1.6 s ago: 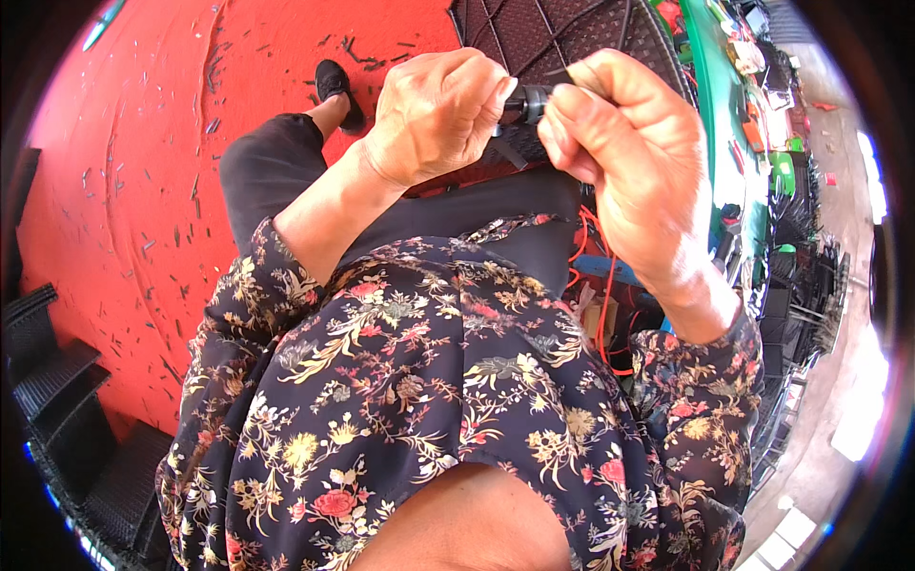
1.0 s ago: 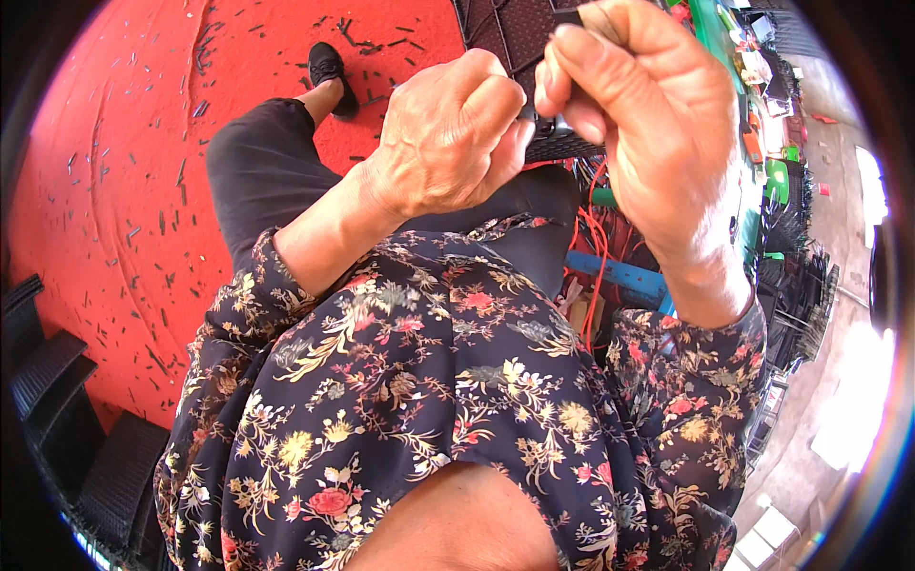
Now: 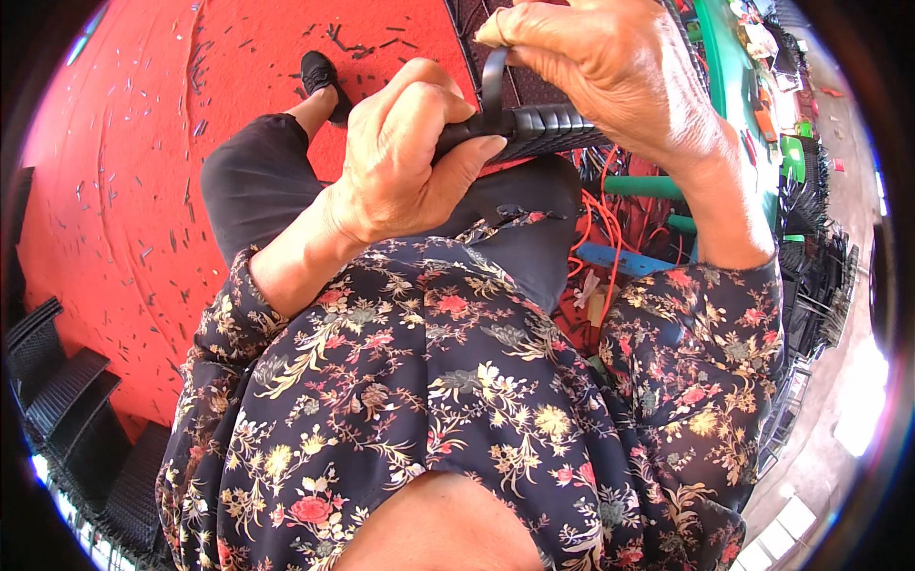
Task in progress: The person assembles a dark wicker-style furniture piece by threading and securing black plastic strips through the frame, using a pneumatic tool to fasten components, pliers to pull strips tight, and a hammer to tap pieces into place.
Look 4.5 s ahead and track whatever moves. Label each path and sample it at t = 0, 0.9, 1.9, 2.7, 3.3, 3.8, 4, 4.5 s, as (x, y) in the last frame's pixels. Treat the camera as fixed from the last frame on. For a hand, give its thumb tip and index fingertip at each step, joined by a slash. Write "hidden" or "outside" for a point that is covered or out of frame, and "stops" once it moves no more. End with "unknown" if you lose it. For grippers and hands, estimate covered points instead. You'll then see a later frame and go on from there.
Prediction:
dark wicker chair: (543, 93) (549, 133) (533, 135) (537, 138) (540, 142) (536, 143) (541, 148) (549, 174)
black plastic strip: (492, 79) (472, 97) (469, 100) (471, 105) (476, 107) (477, 111) (480, 117) (500, 139)
left hand: (492, 143)/(466, 114) (482, 161)/(450, 129) (481, 163)/(446, 130) (484, 167)/(450, 133) (484, 170)/(455, 138) (486, 176)/(454, 140) (488, 181)/(457, 146) (491, 213)/(464, 177)
right hand: (514, 40)/(499, 29) (472, 83)/(458, 85) (470, 92)/(454, 89) (474, 97)/(460, 97) (484, 96)/(465, 97) (477, 104)/(463, 104) (484, 110)/(464, 107) (487, 128)/(478, 117)

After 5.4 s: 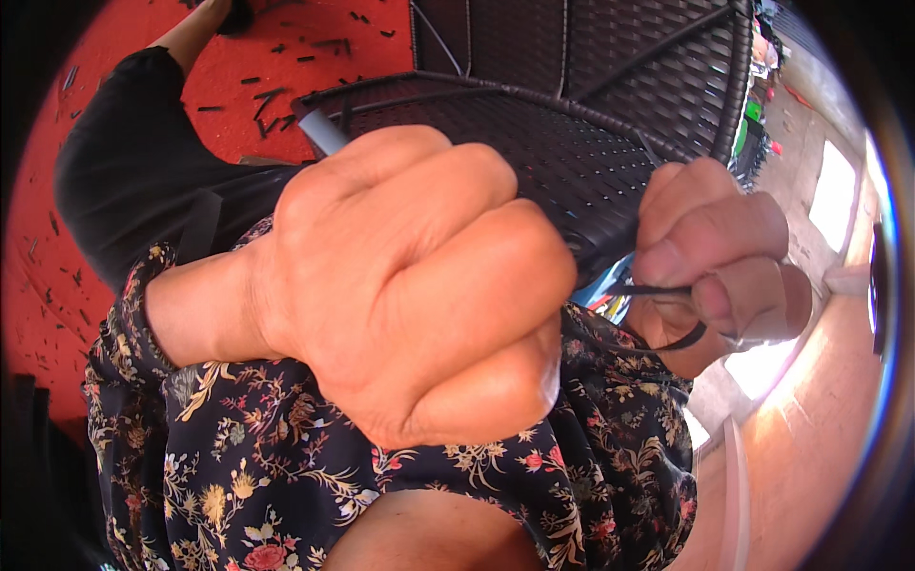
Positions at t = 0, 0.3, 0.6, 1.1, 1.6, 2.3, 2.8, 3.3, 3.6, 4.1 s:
dark wicker chair: (558, 128) (558, 135) (551, 137) (534, 138) (515, 110) (561, 102) (541, 137) (528, 116) (518, 116) (510, 125)
black plastic strip: (661, 291) (643, 263) (626, 265) (592, 260) (621, 216) (522, 68) (493, 108) (457, 75) (420, 69) (422, 85)
left hand: (523, 305)/(526, 271) (536, 308)/(540, 275) (537, 313)/(541, 276) (535, 307)/(567, 278) (508, 276)/(536, 241) (468, 133)/(466, 86) (455, 169)/(445, 130) (429, 145)/(417, 103) (413, 144)/(399, 101) (407, 143)/(408, 106)
right hand: (653, 287)/(667, 284) (636, 262)/(659, 274) (616, 246)/(646, 264) (585, 256)/(617, 238) (581, 205)/(597, 166) (496, 67)/(480, 46) (471, 102)/(452, 99) (425, 94)/(416, 75) (391, 98)/(384, 78) (405, 102)/(394, 86)

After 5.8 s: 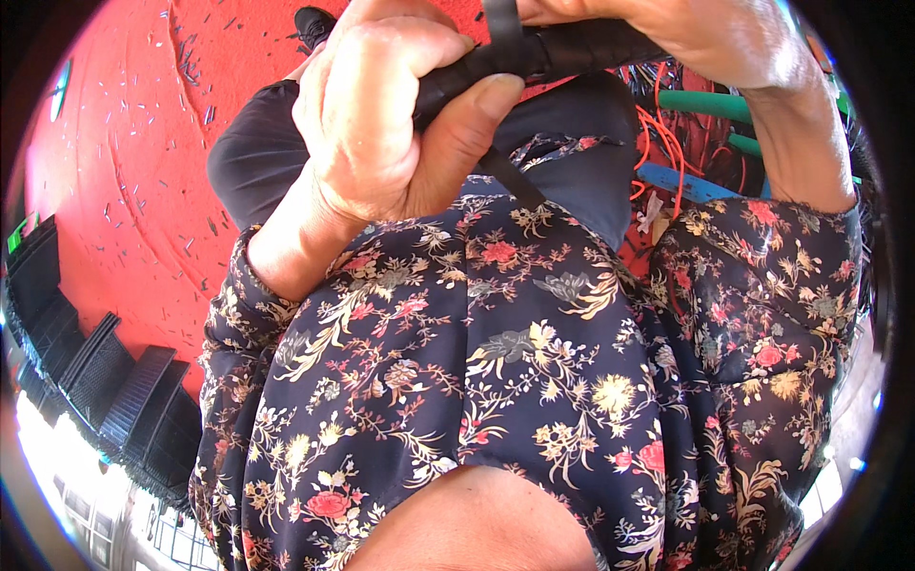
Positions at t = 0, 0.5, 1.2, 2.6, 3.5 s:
dark wicker chair: (579, 46) (581, 50) (586, 52) (551, 0) (576, 25)
black plastic strip: (502, 23) (509, 28) (510, 17) outside outside
left hand: (480, 78)/(447, 39) (479, 79)/(444, 35) (496, 52)/(476, 23) outside (496, 1)/outside
right hand: (489, 19)/(531, 34) (490, 24)/(508, 34) (501, 11)/(522, 19) outside (523, 12)/outside

